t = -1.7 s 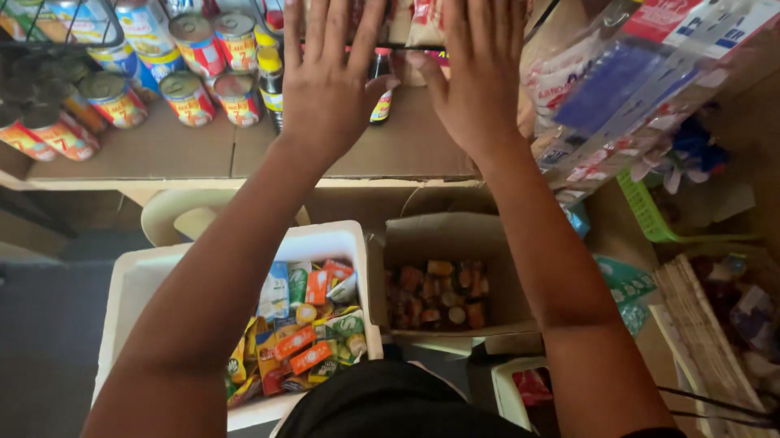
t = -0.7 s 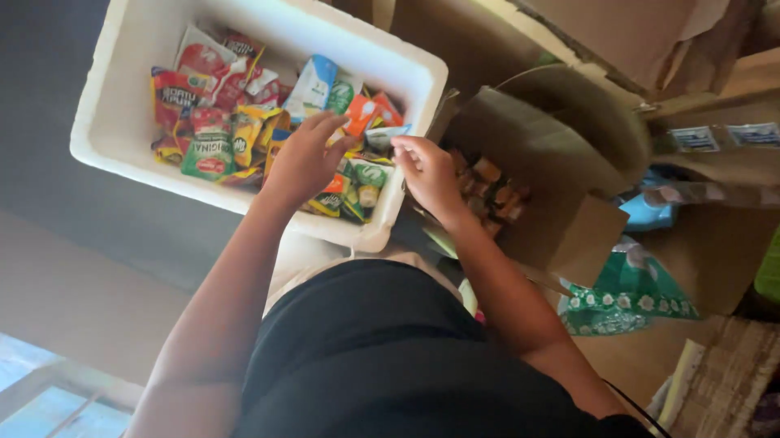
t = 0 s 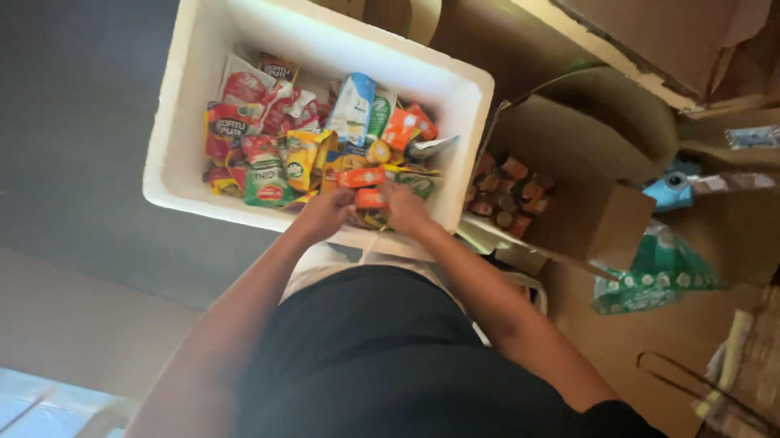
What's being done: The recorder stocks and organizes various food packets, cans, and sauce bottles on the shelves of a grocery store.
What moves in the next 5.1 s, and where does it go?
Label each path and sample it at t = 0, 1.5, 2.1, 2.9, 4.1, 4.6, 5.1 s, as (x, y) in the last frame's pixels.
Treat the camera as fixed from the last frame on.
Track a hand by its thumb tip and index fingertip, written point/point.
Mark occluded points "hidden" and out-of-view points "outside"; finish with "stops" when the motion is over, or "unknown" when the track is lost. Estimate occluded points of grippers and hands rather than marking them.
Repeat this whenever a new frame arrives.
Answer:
orange soap box: (370, 198) (535, 152) (589, 168) outside outside outside hidden
left hand: (354, 206)/(354, 194) (498, 155)/(497, 115) (559, 149)/(591, 155) (700, 9)/outside outside outside outside
right hand: (381, 203)/(378, 185) (535, 175)/(553, 141) (600, 167)/(627, 128) outside outside outside outside

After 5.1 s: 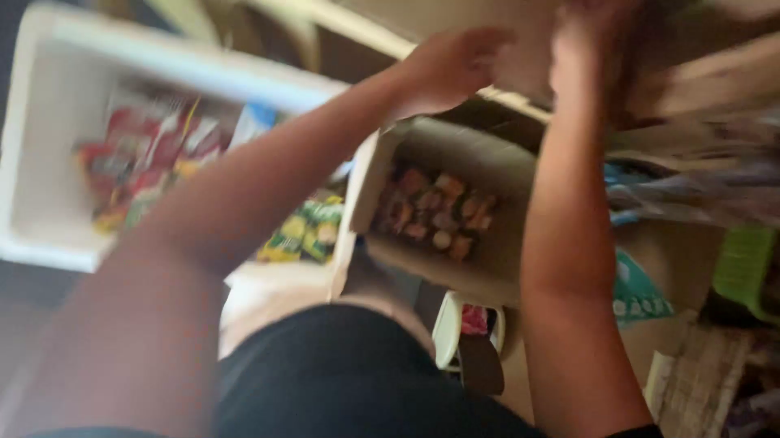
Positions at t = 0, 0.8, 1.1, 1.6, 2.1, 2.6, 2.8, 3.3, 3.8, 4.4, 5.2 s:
orange soap box: hidden (262, 225) (260, 220) (313, 197) (332, 207) (388, 188) (480, 123) (536, 32) outside hidden hidden
left hand: (491, 74)/(511, 37) (267, 239)/(257, 221) (243, 222)/(258, 202) (288, 207)/(317, 177) (322, 236)/(326, 160) (380, 221)/(365, 150) (442, 162)/(429, 68) (487, 53)/(509, 1) (507, 35)/outside (521, 20)/outside (524, 6)/outside
right hand: (552, 31)/outside (278, 237)/(279, 215) (281, 228)/(289, 198) (312, 249)/(290, 231) (364, 236)/(389, 194) (393, 222)/(422, 182) (491, 148)/(510, 107) (544, 47)/(560, 3) (553, 1)/outside outside outside

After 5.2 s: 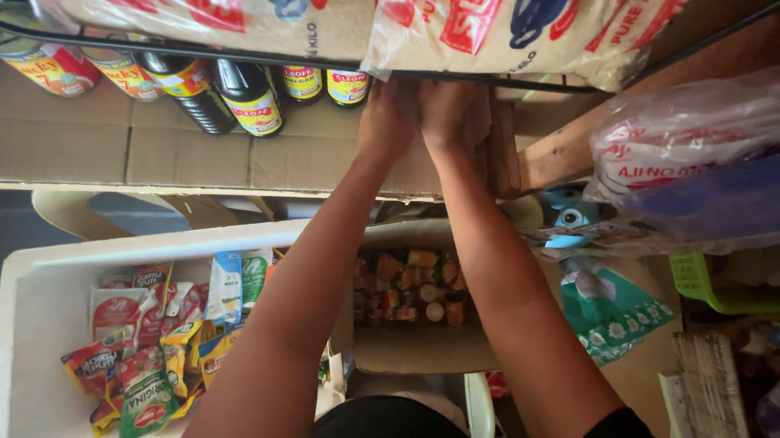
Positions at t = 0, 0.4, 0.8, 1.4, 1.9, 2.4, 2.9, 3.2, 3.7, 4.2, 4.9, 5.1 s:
orange soap box: (277, 283) (277, 283) (277, 283) (277, 283) (277, 283) (277, 283) (277, 283) (277, 283) (261, 281) (219, 353) (344, 295) (365, 287)
left hand: (405, 99)/(392, 67) (391, 105)/(387, 70) (399, 108)/(392, 67) (391, 108)/(380, 69) (395, 113)/(384, 71) (403, 110)/(375, 63) (311, 235)/(326, 213) (228, 326)/(230, 311) (225, 327)/(229, 310) (150, 371)/(189, 309) (296, 324)/(307, 279) (321, 313)/(323, 268)
right hand: (427, 71)/(441, 47) (426, 64)/(428, 47) (433, 52)/(433, 24) (433, 50)/(435, 26) (412, 46)/(415, 26) (424, 55)/(426, 42) (348, 223)/(344, 201) (245, 308)/(234, 297) (254, 297)/(247, 263) outside/(205, 327) (369, 329)/(379, 297) (390, 323)/(410, 276)

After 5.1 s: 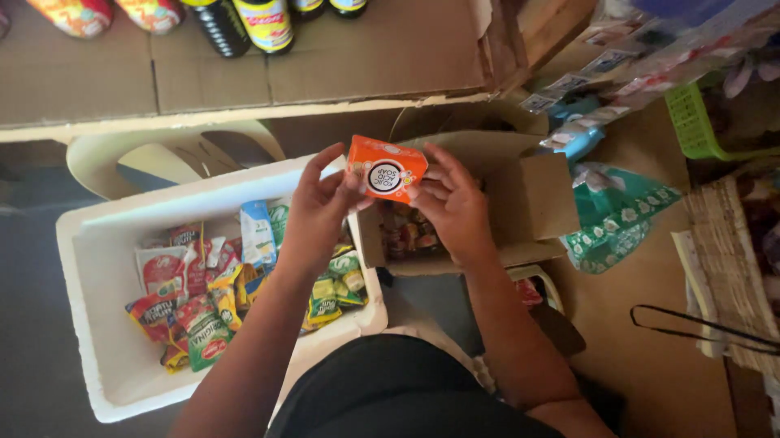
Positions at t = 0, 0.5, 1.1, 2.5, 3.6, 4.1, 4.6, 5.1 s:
orange soap box: (386, 170) (434, 94) (431, 48) hidden outside outside outside outside
orange soap box: (312, 194) (312, 194) (312, 194) (312, 194) (312, 194) (312, 194) (312, 194) (299, 206)
left hand: (355, 177)/(349, 148) (445, 73)/(450, 35) (422, 50)/(416, 9) outside outside outside (278, 130)/(279, 122) (283, 206)/(280, 201)
right hand: (413, 191)/(426, 150) (422, 121)/(462, 70) (446, 47)/(444, 29) outside outside (454, 6)/outside (306, 156)/(295, 142) (289, 212)/(291, 196)

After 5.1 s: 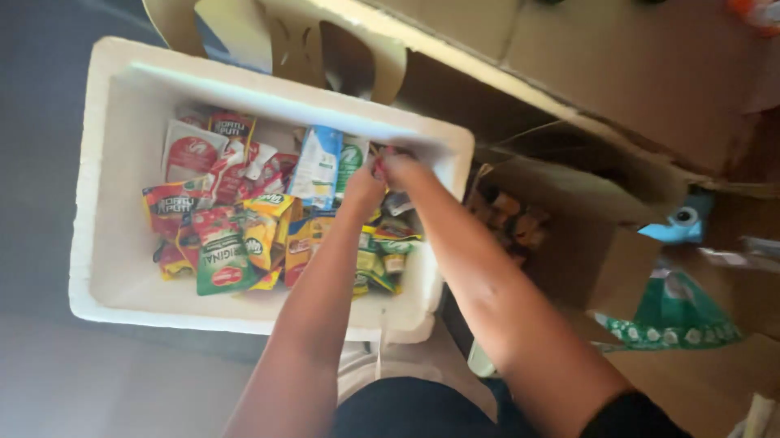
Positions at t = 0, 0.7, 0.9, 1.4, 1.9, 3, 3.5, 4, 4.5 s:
orange soap box: (386, 164) (383, 162) (417, 201) (555, 305) (661, 359) (779, 92) outside outside hidden
left hand: (382, 165)/(378, 155) (353, 179)/(357, 173) (369, 198)/(389, 183) (523, 366)/(521, 251) (635, 411)/(663, 303) (750, 144)/(747, 84) (696, 66)/outside (731, 10)/outside outside
right hand: (374, 166)/(382, 148) (374, 187)/(379, 135) (416, 238)/(445, 163) (525, 364)/(651, 373) outside outside outside outside outside

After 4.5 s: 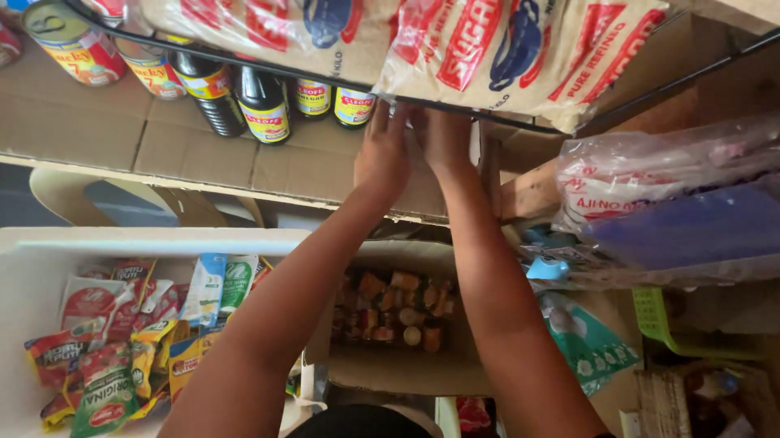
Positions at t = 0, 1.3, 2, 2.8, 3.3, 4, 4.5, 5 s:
blue and white Coco Mama pouch: hidden hidden hidden (218, 318) (101, 376) outside (154, 419) (151, 374)
left hand: (403, 134)/(403, 101) (437, 115)/(438, 90) (347, 209)/(357, 180) (190, 328)/(193, 313) (95, 421)/(134, 370) outside/(100, 403) outside/(141, 409) (84, 417)/(109, 385)
right hand: (416, 112)/(416, 103) (439, 108)/(456, 87) (372, 187)/(375, 162) (240, 325)/(222, 324) (149, 386)/(139, 327) (156, 416)/(156, 403) (183, 409)/(188, 382) (164, 412)/(166, 382)

